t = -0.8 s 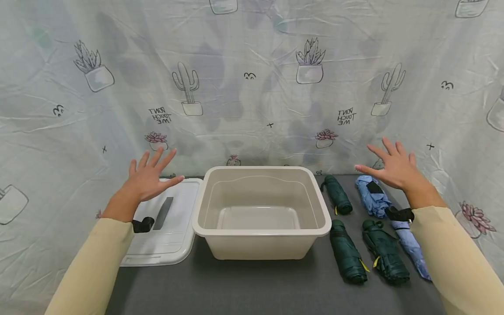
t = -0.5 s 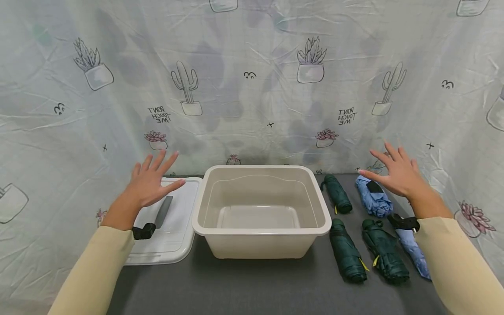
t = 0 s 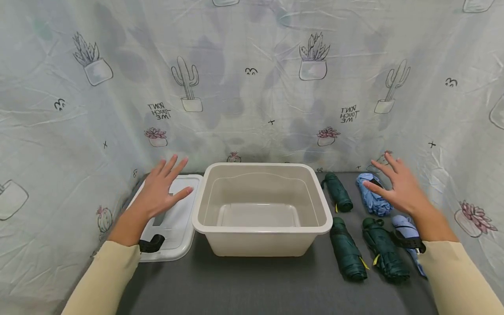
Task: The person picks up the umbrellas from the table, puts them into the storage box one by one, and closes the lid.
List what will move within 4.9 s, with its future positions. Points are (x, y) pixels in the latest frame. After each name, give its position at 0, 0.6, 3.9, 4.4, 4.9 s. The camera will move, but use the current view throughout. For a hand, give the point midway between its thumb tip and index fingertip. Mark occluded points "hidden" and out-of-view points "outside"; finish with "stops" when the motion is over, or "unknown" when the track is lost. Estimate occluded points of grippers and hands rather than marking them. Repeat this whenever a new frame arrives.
left hand: (185, 175) (192, 182) (200, 189) stops
right hand: (371, 173) (378, 187) (407, 233) (401, 239) (400, 237)

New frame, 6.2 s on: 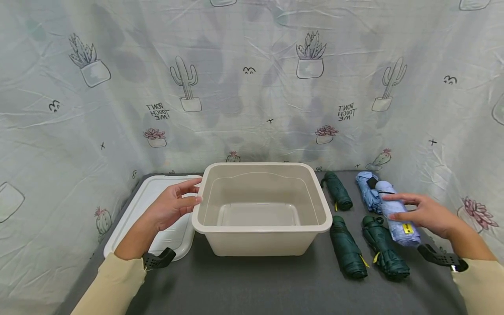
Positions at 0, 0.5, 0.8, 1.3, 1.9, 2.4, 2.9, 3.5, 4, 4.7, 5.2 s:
light periwinkle folded umbrella: (397, 214) (379, 203) (370, 198) (352, 192) (331, 183) (307, 182) (279, 186) (254, 194) (242, 204) (232, 211) (229, 216)
right hand: (387, 208) (371, 197) (360, 193) (344, 186) (322, 177) (297, 175) (268, 179) (242, 188) (228, 201) (220, 214) (222, 216)

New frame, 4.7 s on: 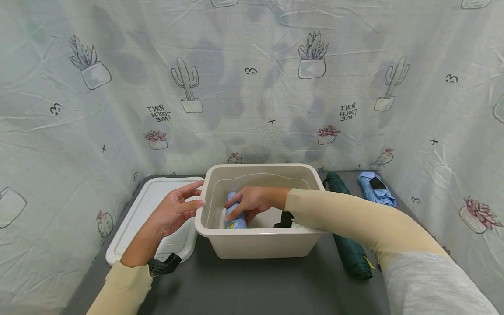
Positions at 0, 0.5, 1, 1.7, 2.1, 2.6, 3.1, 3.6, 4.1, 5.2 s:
right hand: (223, 216) (225, 218) (233, 199) (267, 176) (298, 172) (342, 177) (364, 200) (377, 221) (383, 231) (374, 239)

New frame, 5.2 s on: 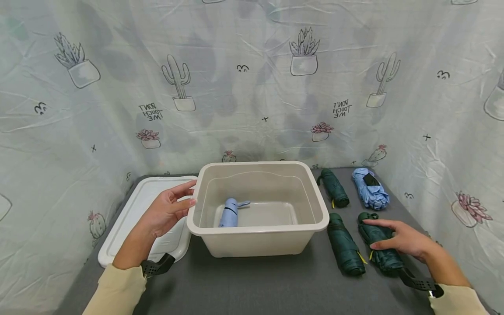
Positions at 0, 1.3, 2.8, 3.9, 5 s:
bulky dark green folded umbrella: (380, 242) (376, 241) (367, 210) (320, 187) (268, 193)
right hand: (368, 236) (362, 235) (356, 202) (308, 175) (257, 183)

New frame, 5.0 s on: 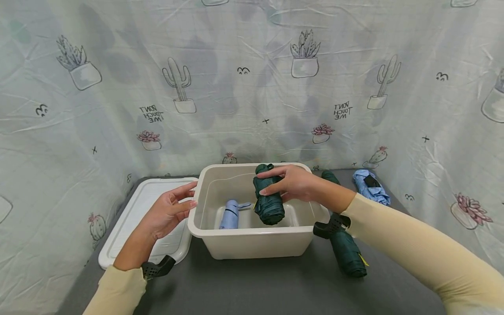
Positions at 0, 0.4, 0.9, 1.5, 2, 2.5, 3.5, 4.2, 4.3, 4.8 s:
bulky dark green folded umbrella: (269, 194) (262, 196) (255, 205) (249, 213) stops
right hand: (257, 185) (249, 189) (241, 202) (238, 214) (239, 207) (246, 190) (290, 180) (333, 188) (336, 192) (343, 210)

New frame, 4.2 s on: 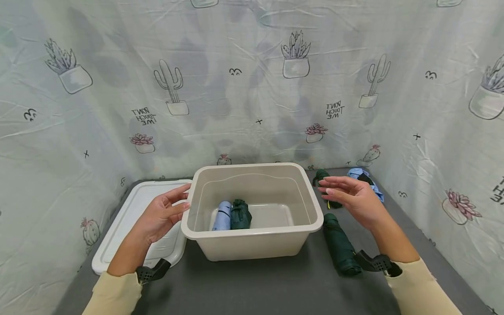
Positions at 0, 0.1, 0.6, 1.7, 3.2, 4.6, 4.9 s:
slim dark green folded umbrella: (340, 245) (340, 245) (340, 245) (340, 245) (339, 244) (338, 228) (340, 221)
right hand: (325, 188) (329, 192) (336, 210) (328, 236) (326, 238) (327, 217) (329, 210)

